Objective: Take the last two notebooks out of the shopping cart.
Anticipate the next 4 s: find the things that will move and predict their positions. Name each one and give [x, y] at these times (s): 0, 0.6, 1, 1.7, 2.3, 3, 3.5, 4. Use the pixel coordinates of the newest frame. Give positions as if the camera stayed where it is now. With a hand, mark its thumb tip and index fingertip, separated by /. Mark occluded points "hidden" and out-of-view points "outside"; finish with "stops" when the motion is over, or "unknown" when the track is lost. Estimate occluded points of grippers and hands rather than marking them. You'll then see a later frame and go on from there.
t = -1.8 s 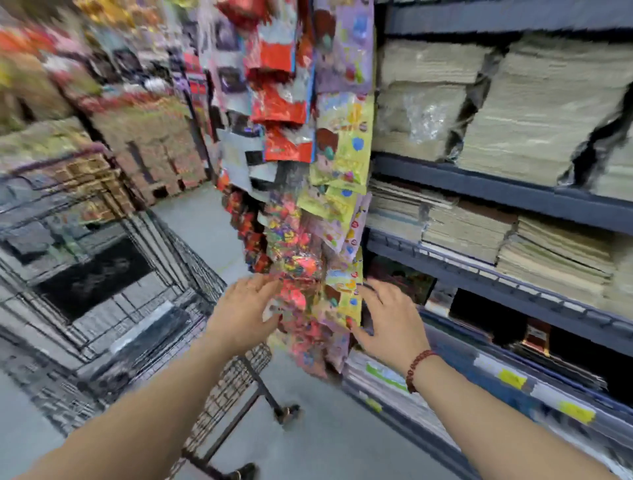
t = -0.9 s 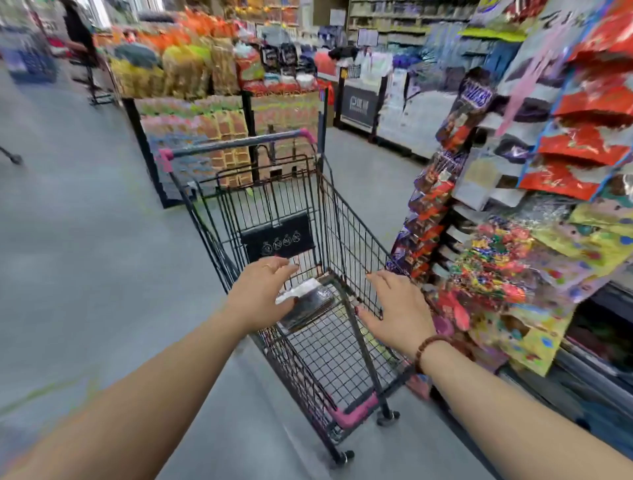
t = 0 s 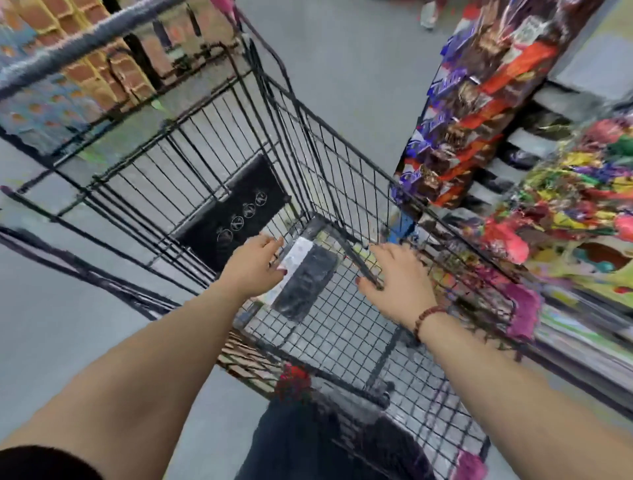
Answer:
black wrapped notebook with white band: [302, 278] [305, 277] [307, 282] [340, 298] [369, 316] [360, 314] [394, 324] [530, 387]
black wrapped notebook with white band: hidden hidden hidden [298, 277] [306, 285] [307, 284] [320, 271] [388, 277]
left hand: [286, 267]/[280, 237] [289, 276]/[282, 260] [295, 280]/[284, 260] [298, 279]/[289, 261] [303, 289]/[281, 279] [289, 268]/[287, 264] [300, 244]/[304, 234] [358, 236]/[367, 216]
right hand: [360, 274]/[371, 243] [317, 288]/[332, 278] [312, 286]/[325, 287] [353, 293]/[353, 292] [383, 310]/[384, 305] [377, 307]/[375, 302] [420, 317]/[413, 320] [609, 424]/[604, 424]

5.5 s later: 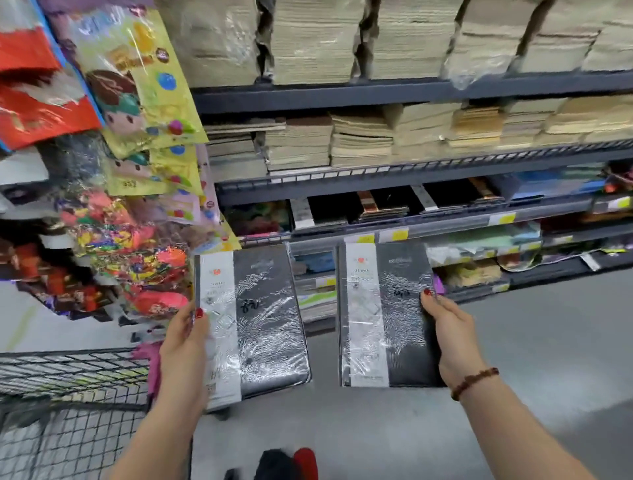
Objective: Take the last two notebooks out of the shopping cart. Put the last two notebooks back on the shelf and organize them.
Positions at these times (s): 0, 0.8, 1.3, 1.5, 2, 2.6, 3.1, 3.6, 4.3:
black wrapped notebook with white band: [389, 314] [341, 236] [336, 232] [333, 236] [327, 221] [318, 212] [325, 208] hidden hidden
black wrapped notebook with white band: [251, 324] [291, 291] [303, 297] [304, 294] [301, 287] [300, 290] [315, 272] [326, 230] [324, 215]
left hand: [207, 313]/[200, 296] [258, 298]/[247, 292] [267, 305]/[260, 297] [267, 299]/[260, 292] [268, 291]/[260, 282] [268, 295]/[258, 287] [279, 278]/[271, 268] [318, 243]/[301, 228] [314, 229]/[294, 218]
right hand: [417, 295]/[415, 299] [352, 219]/[350, 222] [348, 250]/[344, 219] [349, 273]/[338, 224] [337, 246]/[339, 218] [326, 223]/[334, 207] [337, 258]/[334, 244] [342, 233]/[340, 214] [337, 236]/[337, 209]

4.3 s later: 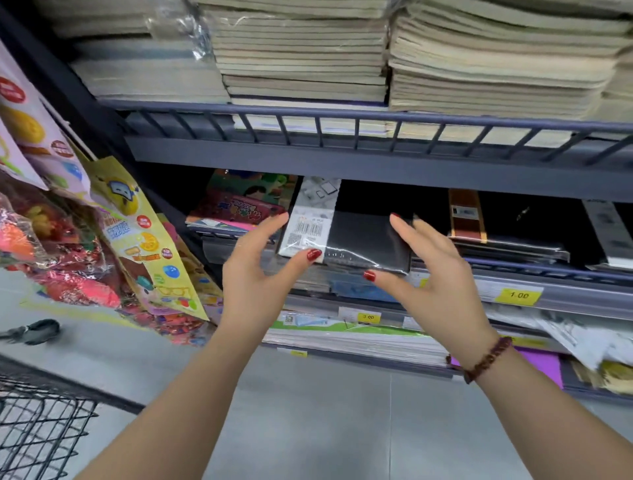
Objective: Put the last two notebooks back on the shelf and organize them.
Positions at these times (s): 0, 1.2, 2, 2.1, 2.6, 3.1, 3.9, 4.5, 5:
black wrapped notebook with white band: [348, 226] [350, 203] [353, 195] [353, 194] [352, 196] [350, 196] [343, 196] stops
left hand: [316, 250]/[290, 213] [318, 242]/[290, 224] [323, 236]/[301, 224] [317, 236]/[303, 223] [307, 218]/[288, 223] [303, 206]/[275, 238] [449, 272]/[426, 237] [450, 229]/[431, 230] [453, 234]/[430, 239]
right hand: [368, 275]/[387, 215] [367, 247]/[392, 174] [371, 238]/[400, 222] [371, 236]/[398, 226] [373, 234]/[405, 202] [401, 218]/[406, 253] [544, 276]/[564, 240] [523, 253]/[549, 215] [535, 240]/[550, 214]

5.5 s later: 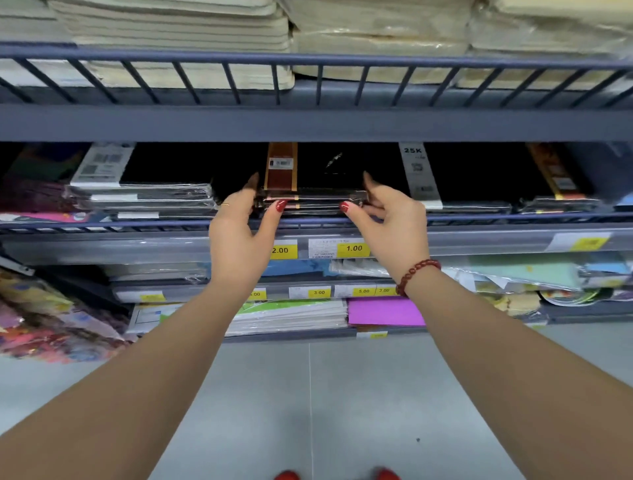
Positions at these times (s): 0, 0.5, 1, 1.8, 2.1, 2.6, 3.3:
left hand: [275, 201]/[269, 202] [398, 220]/[386, 196] [421, 199]/[389, 211] [447, 210]/[430, 196] [527, 204]/[507, 180] [534, 195]/[499, 186] [540, 208]/[506, 193]
right hand: [343, 205]/[361, 174] [489, 226]/[502, 194] [484, 201]/[492, 180] [537, 226]/[538, 200] [590, 210]/[604, 184] [568, 206]/[574, 180] [580, 209]/[582, 199]

